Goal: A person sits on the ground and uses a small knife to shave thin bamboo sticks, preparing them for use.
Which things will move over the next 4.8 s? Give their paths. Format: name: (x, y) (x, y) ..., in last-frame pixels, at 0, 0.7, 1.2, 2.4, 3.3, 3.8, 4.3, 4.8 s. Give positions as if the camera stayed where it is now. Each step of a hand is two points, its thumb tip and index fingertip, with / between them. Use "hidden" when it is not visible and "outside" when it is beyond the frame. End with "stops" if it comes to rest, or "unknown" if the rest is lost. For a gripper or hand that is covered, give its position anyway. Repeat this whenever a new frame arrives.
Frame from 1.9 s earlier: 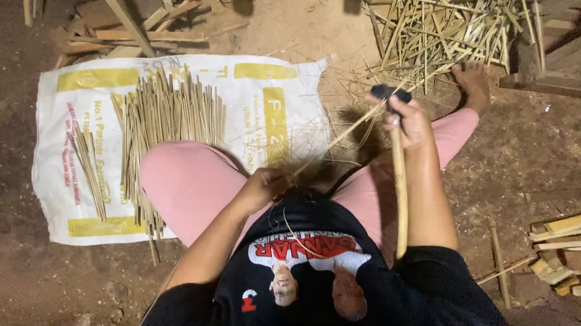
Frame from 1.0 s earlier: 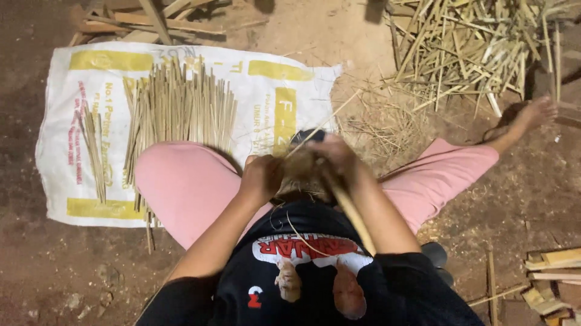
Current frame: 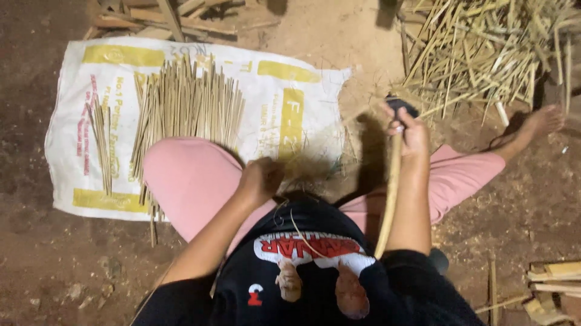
knife with long wooden handle: (394, 177) (368, 191) (403, 173) (359, 195) (401, 179) (366, 187) (369, 204) (376, 201)
thin bamboo stick: (322, 136) (329, 138) (329, 137) (318, 131) (322, 127) (315, 113) (336, 130) (328, 137)
left hand: (286, 170)/(282, 176) (287, 171)/(283, 176) (285, 170)/(277, 177) (284, 146)/(282, 153) (300, 135)/(302, 134) (290, 112)/(291, 110) (300, 159)/(302, 155) (295, 166)/(295, 160)
right hand: (401, 107)/(401, 111) (355, 126)/(357, 127) (404, 93)/(402, 93) (326, 115)/(329, 121) (409, 107)/(409, 109) (362, 134)/(351, 123) (341, 129)/(346, 143) (351, 124)/(363, 124)

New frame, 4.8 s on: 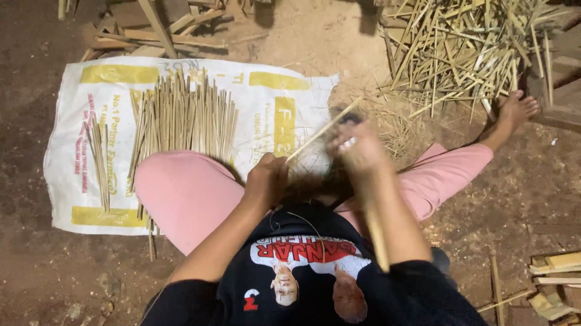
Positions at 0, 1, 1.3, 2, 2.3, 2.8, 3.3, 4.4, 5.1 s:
knife with long wooden handle: (368, 195) (369, 175) (359, 176) (362, 170) (352, 175) (365, 161) (355, 170) (363, 156) (324, 199)
thin bamboo stick: (318, 135) (306, 137) (301, 140) (293, 140) (293, 145) (298, 146) (296, 141) (288, 141) (286, 147)
left hand: (287, 166)/(287, 160) (279, 173)/(281, 179) (270, 172)/(273, 180) (268, 178)/(271, 180) (271, 178)/(272, 189) (277, 181)/(277, 193) (270, 176)/(270, 182) (267, 180)/(272, 180) (271, 183)/(276, 174)
right hand: (338, 120)/(350, 120) (344, 120)/(356, 120) (324, 113)/(328, 116) (332, 101)/(332, 105) (311, 119)/(315, 119) (346, 90)/(349, 92) (322, 113)/(329, 116) (335, 82)/(335, 86) (275, 157)/(282, 161)

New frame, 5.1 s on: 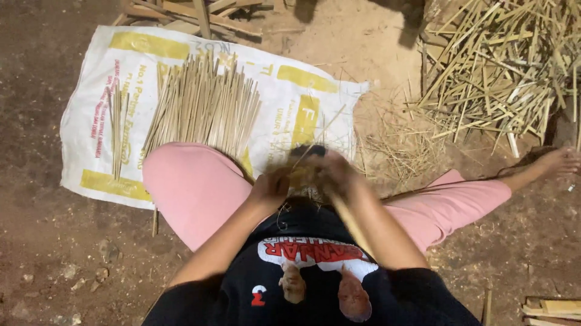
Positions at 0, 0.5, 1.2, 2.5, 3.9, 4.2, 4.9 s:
knife with long wooden handle: (340, 206) (355, 198) (357, 199) (347, 204) (358, 202) (336, 205) (358, 194)
thin bamboo stick: (309, 147) (309, 149) (313, 154) (294, 166) (268, 184) (271, 177) (296, 146)
left hand: (287, 180)/(293, 172) (285, 180)/(292, 171) (289, 182)/(298, 174) (295, 170)/(298, 174) (293, 169)/(287, 172) (291, 169)/(284, 176) (308, 141)/(309, 144)
right hand: (298, 156)/(304, 161) (325, 141)/(334, 138) (320, 142)/(330, 149) (306, 150)/(311, 153) (328, 142)/(331, 148) (311, 156)/(313, 158) (353, 132)/(352, 149)

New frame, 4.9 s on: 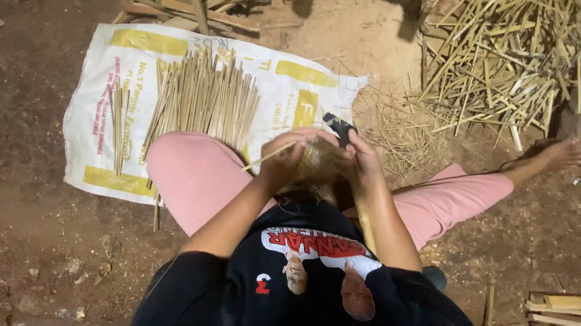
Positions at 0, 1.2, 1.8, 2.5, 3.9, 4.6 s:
knife with long wooden handle: (357, 190) (334, 199) (376, 182) (329, 204) (337, 198) (339, 201)
thin bamboo stick: (295, 143) (349, 93) (359, 113) (306, 147) (311, 139) (308, 148)
left hand: (306, 138)/(307, 140) (295, 157)/(301, 164) (278, 171)/(282, 175) (291, 163)/(289, 180) (289, 159)/(287, 171) (290, 160)/(291, 166)
right hand: (351, 129)/(350, 146) (302, 155)/(303, 152) (364, 118)/(367, 117) (293, 161)/(295, 160) (303, 151)/(304, 147) (302, 143)/(306, 144)

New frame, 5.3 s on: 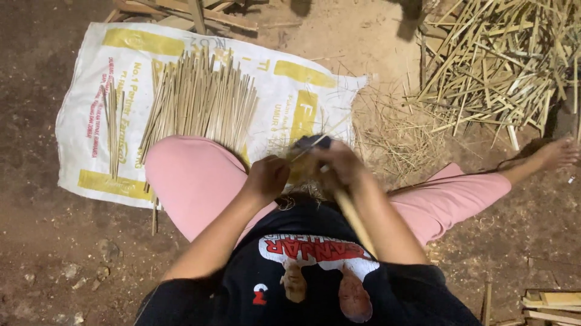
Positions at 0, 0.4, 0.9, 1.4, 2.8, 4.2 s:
knife with long wooden handle: (344, 201) (346, 201) (382, 187) (384, 185) (367, 190) (345, 202)
thin bamboo stick: (298, 156) (294, 155) (296, 158) (290, 159) (253, 150) (301, 152)
left hand: (286, 165)/(290, 171) (289, 159)/(288, 170) (292, 159)/(286, 171) (289, 159)/(281, 172) (296, 136)/(296, 133) (289, 159)/(282, 173)
right hand: (311, 147)/(315, 145) (312, 138)/(320, 138) (367, 121)/(367, 128) (373, 123)/(371, 125) (362, 129)/(351, 121) (315, 147)/(319, 146)

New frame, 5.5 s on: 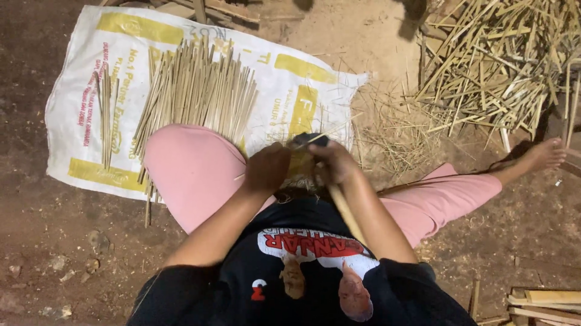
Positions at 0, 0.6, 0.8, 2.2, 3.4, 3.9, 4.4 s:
knife with long wooden handle: (338, 197) (397, 184) (373, 188) (292, 123) (207, 127) (297, 171) (343, 189)
thin bamboo stick: (289, 154) (281, 152) (292, 146) (180, 128) (106, 137) hidden hidden
left hand: (286, 154)/(283, 164) (265, 162)/(263, 170) (270, 155)/(270, 166) (155, 177)/(151, 177) (104, 179)/(105, 182) (177, 155)/(169, 154) (183, 153)/(180, 155)
right hand: (311, 150)/(312, 148) (399, 121)/(400, 123) (360, 130)/(362, 132) (237, 63)/(239, 60) (148, 106)/(149, 103) (264, 133)/(261, 131) (318, 134)/(313, 134)

